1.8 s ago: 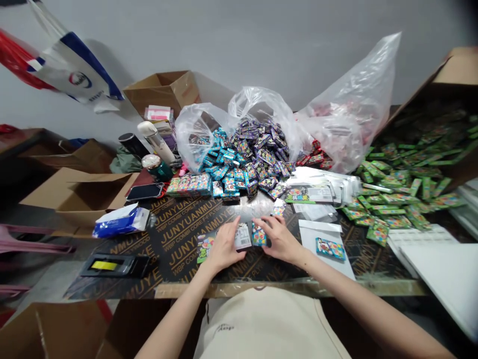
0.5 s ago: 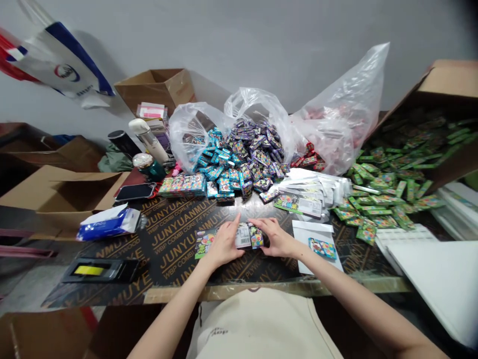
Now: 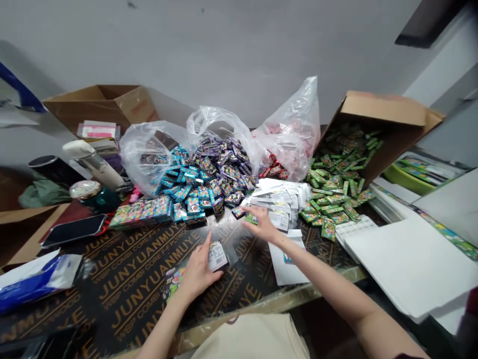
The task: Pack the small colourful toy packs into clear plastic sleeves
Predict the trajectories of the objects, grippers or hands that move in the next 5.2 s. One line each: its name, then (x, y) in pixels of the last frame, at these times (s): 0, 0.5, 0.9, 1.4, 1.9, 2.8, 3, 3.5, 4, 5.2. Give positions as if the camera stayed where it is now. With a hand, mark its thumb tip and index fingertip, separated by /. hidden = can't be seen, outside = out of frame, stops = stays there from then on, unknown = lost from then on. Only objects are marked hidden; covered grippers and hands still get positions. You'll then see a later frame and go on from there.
clear sleeve with green printed card: (198, 268) (206, 259) (193, 268) (197, 273) (193, 276) (208, 269) (207, 270) (204, 271) (194, 280) (222, 284)
red toy pack: hidden hidden (263, 180) (210, 229) (231, 247) hidden hidden hidden hidden hidden
green toy pack: hidden hidden hidden hidden hidden hidden hidden (278, 239) (246, 256) hidden
left hand: (218, 271)/(211, 234) (211, 275)/(209, 237) (222, 269)/(218, 237) (205, 223)/(210, 225) (219, 271)/(213, 244) (226, 274)/(214, 237) (224, 274)/(216, 239) (222, 276)/(217, 241) (213, 289)/(205, 247) (212, 245)/(217, 244)

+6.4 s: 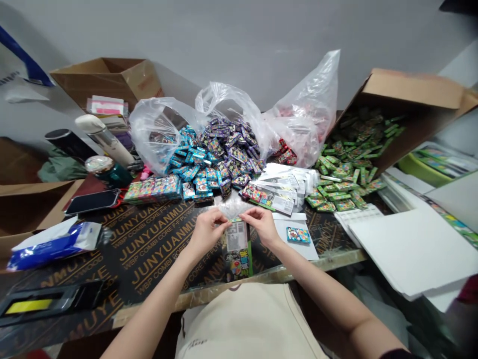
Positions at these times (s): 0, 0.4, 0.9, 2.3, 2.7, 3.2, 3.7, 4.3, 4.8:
white paper sheet: (295, 237) (295, 237) (288, 237) (295, 240) (291, 231) (280, 252) (276, 252) (273, 241) (259, 239)
blue toy pack: (298, 235) (298, 235) (298, 235) (298, 235) (298, 235) (298, 235) (298, 235) (298, 235) (309, 261)
left hand: (231, 223)/(229, 226) (232, 224)/(231, 226) (237, 223)/(237, 221) (286, 240)/(281, 229) (277, 223)/(271, 224) (265, 236)/(259, 236) (264, 232)/(260, 236) (261, 225)/(258, 229) (242, 219)/(239, 225)
right hand: (242, 217)/(242, 217) (260, 219)/(257, 210) (303, 220)/(302, 218) (307, 235)/(303, 225) (302, 223)/(302, 223) (282, 229)/(283, 230) (275, 231)/(276, 233) (266, 224)/(266, 225) (306, 258)/(296, 243)

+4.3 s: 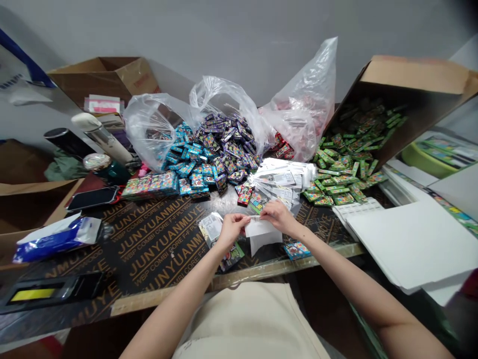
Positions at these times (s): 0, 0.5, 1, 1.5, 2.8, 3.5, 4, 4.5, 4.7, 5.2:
clear sleeve with green printed card: (221, 241) (221, 241) (221, 241) (221, 241) (220, 242) (225, 248) (226, 250) (204, 207) (211, 215) (209, 252)
white paper sheet: (264, 232) (250, 231) (277, 234) (275, 239) stops
blue toy pack: (297, 249) (303, 254) (307, 208) hidden (284, 235) stops
left hand: (254, 218)/(251, 223) (236, 213)/(233, 219) (258, 220)/(257, 224) (262, 227)/(260, 227) (211, 221)/(210, 215) (225, 224)/(229, 222) (231, 222)/(226, 219) (179, 215)/(171, 206) (204, 230)/(189, 214) (214, 224)/(218, 222)
right hand: (260, 217)/(260, 218) (301, 251)/(292, 236) (305, 221)/(305, 204) (271, 221)/(266, 214) (259, 217)/(256, 200) (225, 214)/(218, 190) (228, 214)/(229, 186) (241, 205)/(246, 192) (237, 206)/(242, 182) (225, 223)/(223, 207)

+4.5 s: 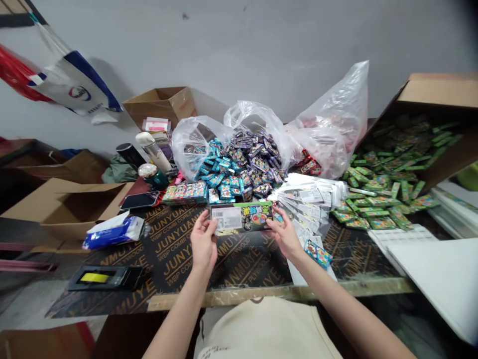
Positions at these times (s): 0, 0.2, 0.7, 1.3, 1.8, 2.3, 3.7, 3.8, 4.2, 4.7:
clear sleeve with green printed card: (242, 217) (249, 226) (246, 260) (250, 261) (250, 260) (179, 197) (183, 189) stops
clear sleeve with green printed card: hidden hidden hidden hidden hidden hidden (292, 220) (295, 215) (301, 207) (255, 234)
left hand: (217, 222)/(208, 213) (236, 239)/(223, 222) (247, 235)/(251, 233) (247, 238)/(248, 235) (253, 238)/(247, 234) (197, 205)/(202, 194) (229, 236)/(228, 228) (230, 237)/(229, 229) (231, 242)/(230, 233) (244, 218)/(264, 216)
right hand: (272, 219)/(275, 206) (269, 219)/(273, 197) (257, 234)/(256, 219) (249, 228)/(254, 230) (246, 228)/(251, 224) (245, 237)/(245, 224) (280, 225)/(285, 199) (285, 217)/(291, 195) (297, 195)/(302, 189) (265, 215)/(271, 215)

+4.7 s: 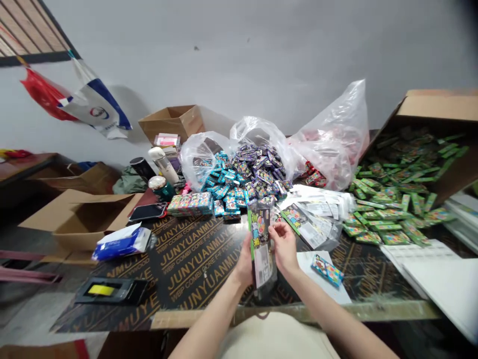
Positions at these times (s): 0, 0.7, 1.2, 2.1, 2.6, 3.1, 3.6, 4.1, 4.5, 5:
clear sleeve with green printed card: (261, 247) (251, 270) (254, 264) (257, 254) (266, 266) (271, 272) (273, 273) (246, 258) (213, 262) (212, 262)
blue toy pack: hidden hidden hidden hidden hidden hidden hidden hidden (241, 212) (242, 250)
left hand: (249, 230)/(270, 229) (260, 262)/(265, 246) (256, 253)/(259, 247) (252, 252)/(252, 241) (254, 238)/(259, 234) (264, 246)/(264, 244) (268, 252)/(271, 252) (223, 246)/(221, 244) (195, 263)/(187, 256) (240, 250)/(241, 248)
right hand: (271, 228)/(276, 228) (263, 263)/(254, 236) (256, 241)/(256, 240) (269, 236)/(260, 234) (271, 231)/(265, 233) (274, 243)/(271, 239) (278, 244)/(275, 242) (261, 262)/(258, 243) (236, 219)/(234, 214) (249, 267)/(246, 236)

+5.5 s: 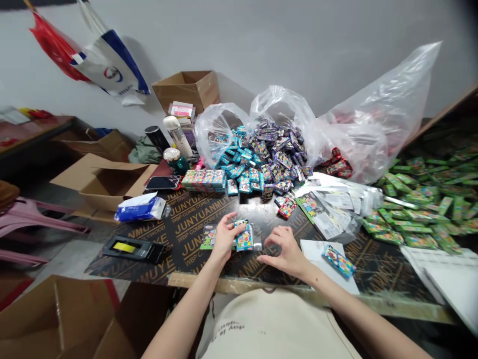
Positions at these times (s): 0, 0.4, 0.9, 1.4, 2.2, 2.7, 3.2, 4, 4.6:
red toy pack: (287, 208) (287, 208) (287, 208) (287, 208) (287, 208) (287, 208) (287, 208) (287, 208) (280, 220)
clear sleeve with green printed card: (226, 237) (228, 236) (231, 238) (237, 239) (235, 243) (240, 241) (240, 241) (245, 237) (247, 235)
blue toy pack: (243, 235) (265, 236) (263, 239) hidden hidden hidden hidden hidden hidden
purple toy pack: hidden hidden hidden hidden (263, 227) (269, 234) (273, 232) hidden hidden
left hand: (248, 226)/(238, 215) (253, 246)/(247, 219) (248, 257)/(248, 220) (255, 254)/(249, 217) (262, 227)/(262, 227) (266, 238)/(264, 228) (263, 237)/(258, 219) (254, 250)/(250, 216) (256, 248)/(248, 212)
right hand: (259, 260)/(261, 240) (266, 251)/(263, 224) (266, 255)/(261, 225) (267, 225)/(268, 207) (266, 246)/(266, 215) (272, 247)/(261, 224) (277, 246)/(275, 217) (273, 234)/(274, 212) (279, 233)/(285, 197)

